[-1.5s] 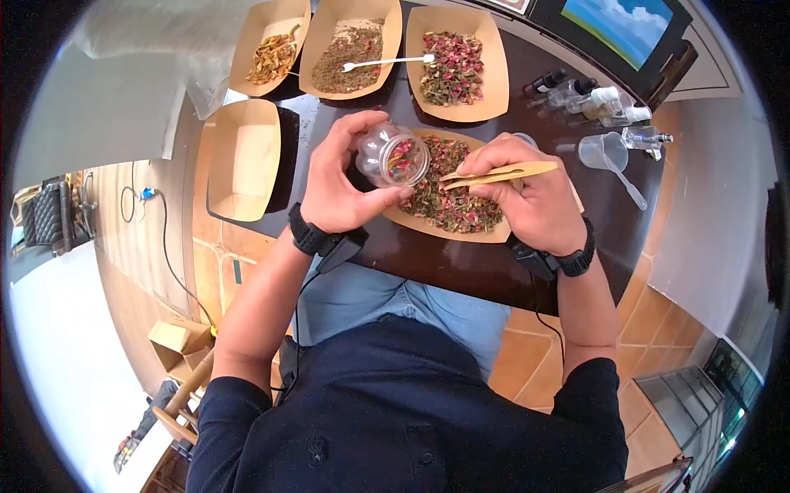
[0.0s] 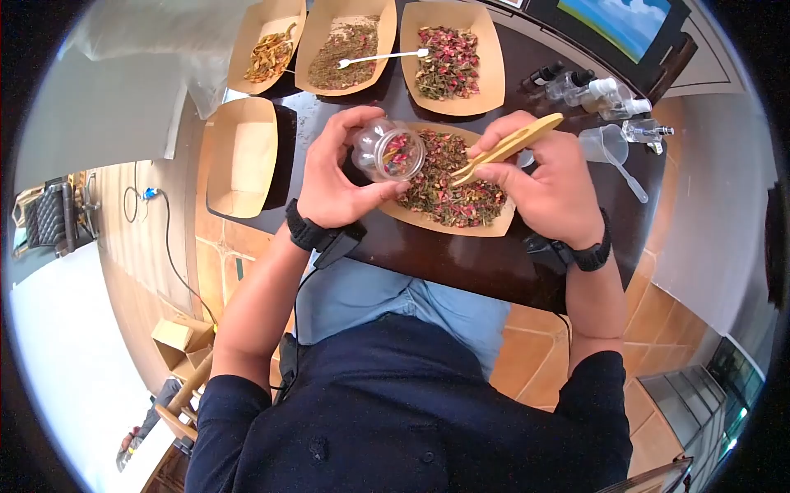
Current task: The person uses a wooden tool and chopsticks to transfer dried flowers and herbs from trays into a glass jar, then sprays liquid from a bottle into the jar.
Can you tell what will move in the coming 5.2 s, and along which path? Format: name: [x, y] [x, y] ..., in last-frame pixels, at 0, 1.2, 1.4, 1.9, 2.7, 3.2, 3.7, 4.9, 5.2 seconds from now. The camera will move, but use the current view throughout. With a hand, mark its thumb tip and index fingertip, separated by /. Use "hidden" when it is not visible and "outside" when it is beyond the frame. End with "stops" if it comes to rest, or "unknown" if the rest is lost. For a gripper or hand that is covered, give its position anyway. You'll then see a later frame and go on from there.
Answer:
small clear jar: [388, 152] [387, 150] [388, 149] [388, 152] [384, 149] [384, 149] [384, 149] [369, 142] [371, 142]
wooden tongs: [509, 147] [506, 141] [531, 137] [527, 153] [513, 173] [515, 165] [515, 144] [512, 138] [509, 148]
right hand: [484, 170]/[485, 148] [478, 159]/[483, 136] [506, 155]/[513, 134] [507, 174]/[512, 159] [494, 192]/[495, 174] [495, 182]/[495, 166] [490, 161]/[494, 143] [489, 148]/[488, 128] [488, 160]/[486, 141]

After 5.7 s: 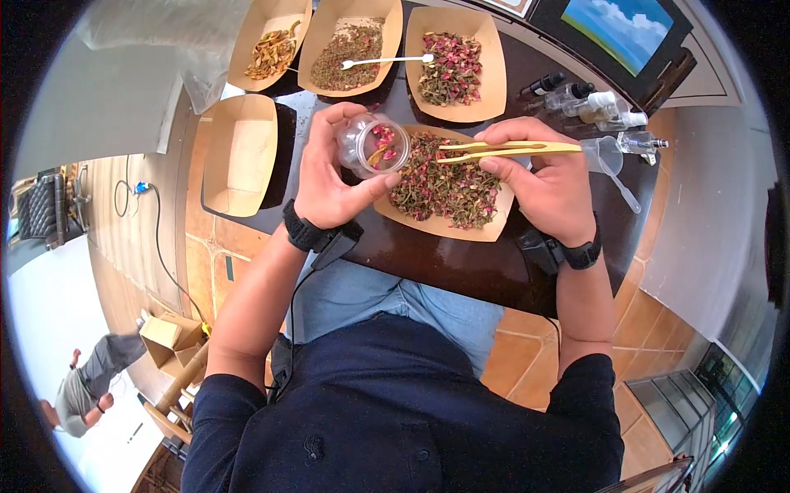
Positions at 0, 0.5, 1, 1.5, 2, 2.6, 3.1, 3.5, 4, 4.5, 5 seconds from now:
wooden tongs: [510, 149] [517, 155] [510, 160] [506, 162] [531, 156] outside outside outside [541, 221] [425, 230] [498, 220]
right hand: [485, 162]/[486, 141] [493, 166]/[494, 149] [488, 168]/[487, 153] [485, 172]/[484, 156] [512, 163]/[510, 150] [330, 16]/outside [256, 14]/outside outside [523, 217]/[530, 199] [407, 235]/[416, 214] [481, 225]/[491, 204]

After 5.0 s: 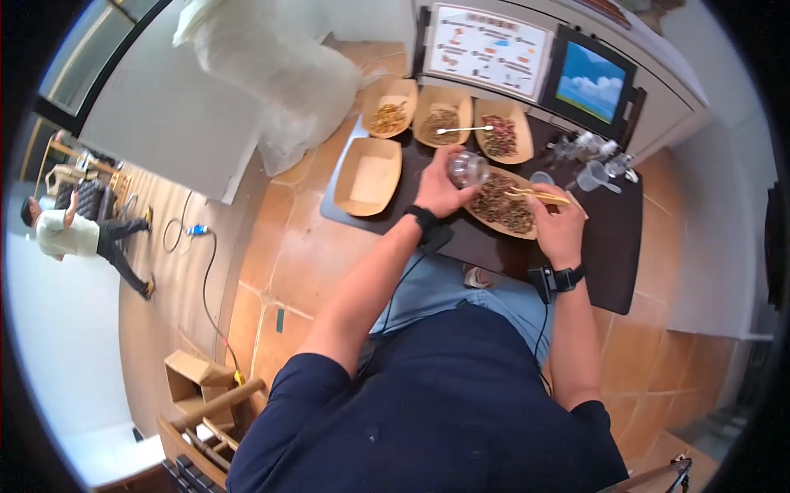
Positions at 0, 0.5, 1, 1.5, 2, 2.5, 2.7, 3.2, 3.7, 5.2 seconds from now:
small clear jar: [467, 170] [463, 171] [455, 194] [463, 203] [462, 204] [456, 199] [454, 198] [451, 198] [447, 194] [446, 190]
wooden tongs: [538, 195] [552, 197] [559, 221] [522, 220] [553, 208] [551, 208] [543, 205] [546, 215] [514, 210] [554, 211]
left hand: [477, 189]/[460, 149] [476, 187]/[457, 150] [466, 212]/[450, 173] [472, 224]/[463, 179] [471, 226]/[461, 185] [469, 220]/[455, 183] [467, 217]/[453, 182] [465, 216]/[452, 183] [461, 210]/[448, 180] [457, 205]/[449, 181]
right hand: [530, 198]/[534, 188] [542, 195]/[545, 189] [553, 220]/[553, 214] [515, 225]/[517, 216] [543, 209]/[547, 202] [543, 207]/[546, 201] [534, 206]/[537, 197] [538, 217]/[541, 208] [508, 214]/[510, 202] [547, 210]/[552, 207]

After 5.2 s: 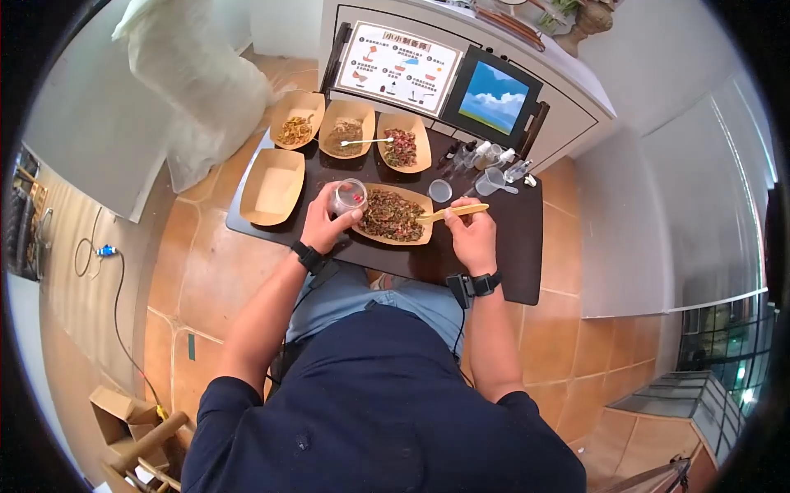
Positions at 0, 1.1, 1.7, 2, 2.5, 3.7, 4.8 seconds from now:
wooden tongs: [453, 212] [430, 215] [436, 210] [432, 206] [429, 208] [439, 208] [432, 213]
right hand: [446, 211]/[451, 209] [426, 213]/[429, 210] [431, 206]/[435, 203] [428, 202]/[431, 200] [424, 206]/[428, 203] [433, 207]/[437, 202] [425, 216]/[426, 208]

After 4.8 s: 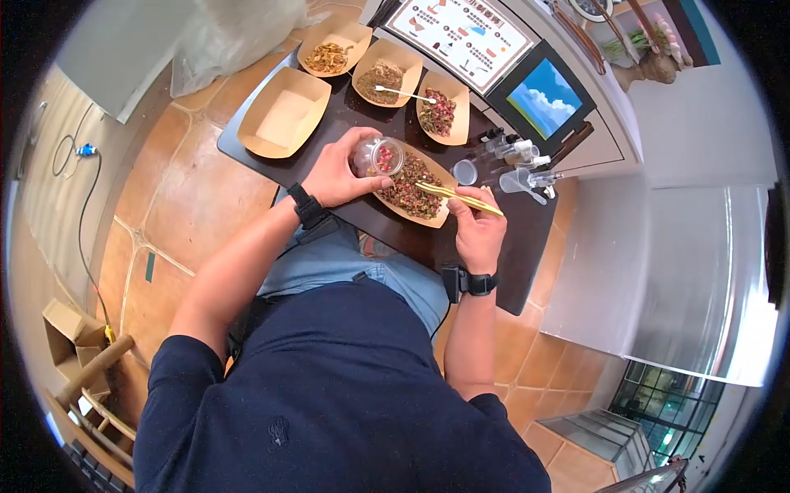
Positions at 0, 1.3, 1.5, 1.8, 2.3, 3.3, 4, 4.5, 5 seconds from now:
wooden tongs: [460, 198] [464, 200] [466, 202] [468, 202] [451, 197] [475, 198] [464, 190] [443, 201] [483, 205]
right hand: [452, 198]/[456, 190] [456, 197]/[459, 192] [459, 199]/[463, 194] [462, 198]/[464, 193] [443, 196]/[446, 189] [480, 200]/[480, 192] [458, 192]/[462, 181] [437, 197]/[438, 191] [478, 200]/[479, 197]

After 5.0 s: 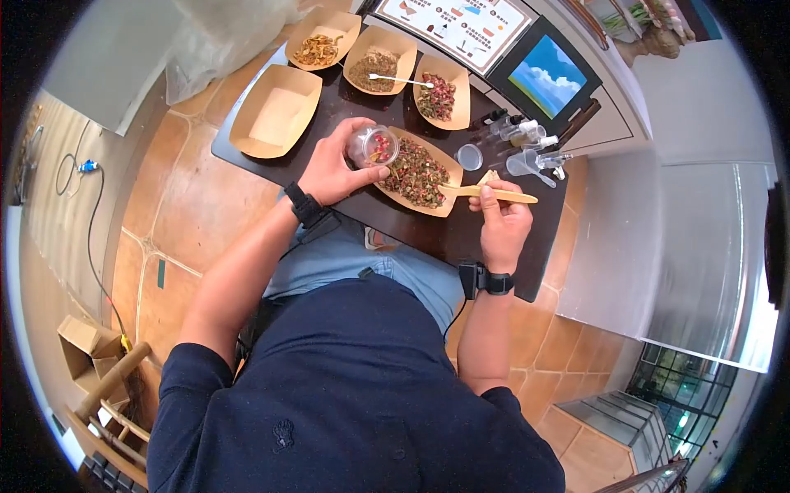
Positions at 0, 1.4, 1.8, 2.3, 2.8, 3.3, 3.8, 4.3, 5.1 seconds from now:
wooden tongs: [489, 192] [489, 199] [498, 191] [475, 169] [473, 163] [488, 192] stops
right hand: [484, 187]/[484, 184] [481, 197]/[482, 192] [504, 188]/[502, 181] [489, 168]/[484, 160] [482, 162]/[480, 152] [483, 187]/[486, 183] [475, 190]/[477, 187] [485, 189]/[486, 184] [483, 187]/[485, 183]

